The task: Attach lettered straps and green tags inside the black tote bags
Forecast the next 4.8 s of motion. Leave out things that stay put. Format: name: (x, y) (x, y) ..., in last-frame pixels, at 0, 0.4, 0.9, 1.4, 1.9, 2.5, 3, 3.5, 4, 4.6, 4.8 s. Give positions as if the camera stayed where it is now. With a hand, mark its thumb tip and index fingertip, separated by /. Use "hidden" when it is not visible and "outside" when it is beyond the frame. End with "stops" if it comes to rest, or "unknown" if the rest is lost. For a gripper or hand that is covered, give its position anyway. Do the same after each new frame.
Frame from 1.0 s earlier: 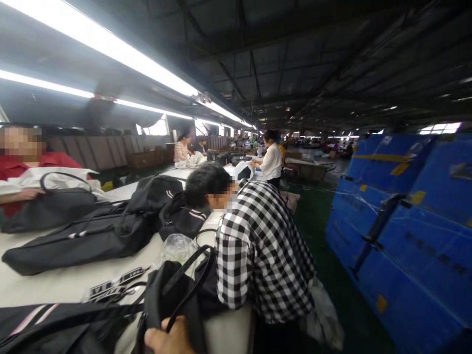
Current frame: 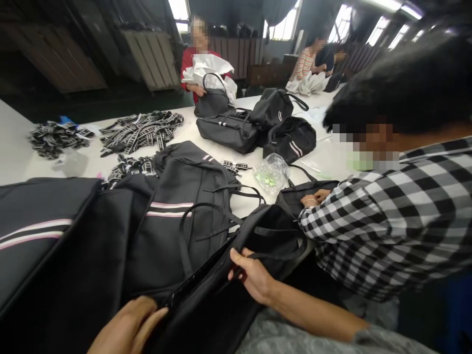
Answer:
black tote bag with striped trim: (225, 280) (244, 263) (247, 300) (249, 302) (255, 286) (254, 283) (259, 278) (261, 273) (228, 287) (236, 277) (231, 276)
left hand: (165, 314)/(160, 317) (207, 274)/(208, 272) (240, 284)/(234, 272) (236, 284)/(236, 291) (233, 274)/(232, 278) (227, 268)/(225, 276) (235, 265)/(232, 273) (235, 266)/(229, 274) (211, 245)/(206, 249) (186, 228)/(183, 227) (185, 225)/(183, 225)
right hand: (232, 250)/(231, 261) (238, 266)/(230, 280) (278, 249)/(262, 244) (263, 264)/(260, 256) (259, 241)/(248, 242) (253, 236)/(242, 237) (257, 238)/(257, 238) (278, 207)/(277, 203) (245, 290)/(256, 276) (281, 293)/(296, 307) (293, 296)/(306, 309)

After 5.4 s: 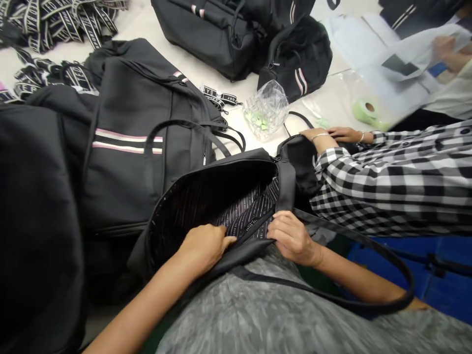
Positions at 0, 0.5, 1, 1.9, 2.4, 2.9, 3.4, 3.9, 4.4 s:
black tote bag with striped trim: (218, 216) (216, 215) (218, 218) (215, 221) (214, 218) (216, 225) (217, 201) (219, 197) (221, 194)
left hand: (233, 236)/(223, 240) (239, 218)/(241, 218) (263, 201)/(266, 204) (262, 201)/(265, 203) (254, 210)/(250, 212) (223, 229)/(231, 227) (227, 231)/(235, 210) unknown
right hand: (277, 235)/(267, 239) (265, 227)/(258, 232) (270, 229)/(262, 238) (269, 229)/(260, 238) (270, 229)/(260, 236) (299, 246)/(286, 253) (267, 126)/(262, 124) (263, 127)/(263, 128) (275, 114)/(275, 116)

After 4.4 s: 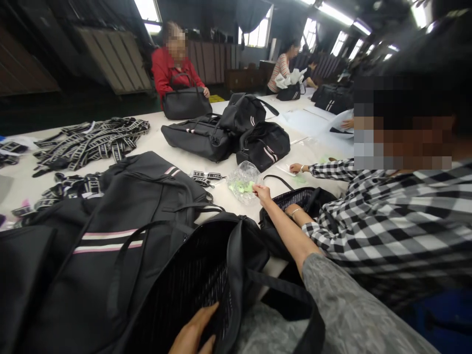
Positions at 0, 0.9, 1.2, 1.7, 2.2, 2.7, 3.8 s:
black tote bag with striped trim: (203, 285) (190, 328) (195, 329) (189, 341) (189, 341) (189, 341) (197, 305)
small green tag: (253, 188) (209, 319) (216, 319) (214, 308) (211, 310) (208, 310) hidden
left hand: (208, 336)/(218, 305) (213, 328)/(219, 311) (204, 319)/(215, 297) (213, 315)/(216, 315) (213, 311)/(213, 316) (211, 316)/(211, 312) (195, 303)/(201, 304)
right hand: (252, 185)/(253, 187) (215, 323)/(219, 320) (220, 322)/(221, 316) (212, 309)/(217, 298) (211, 316)/(211, 301) (209, 315)/(211, 298) (207, 299)/(212, 298)

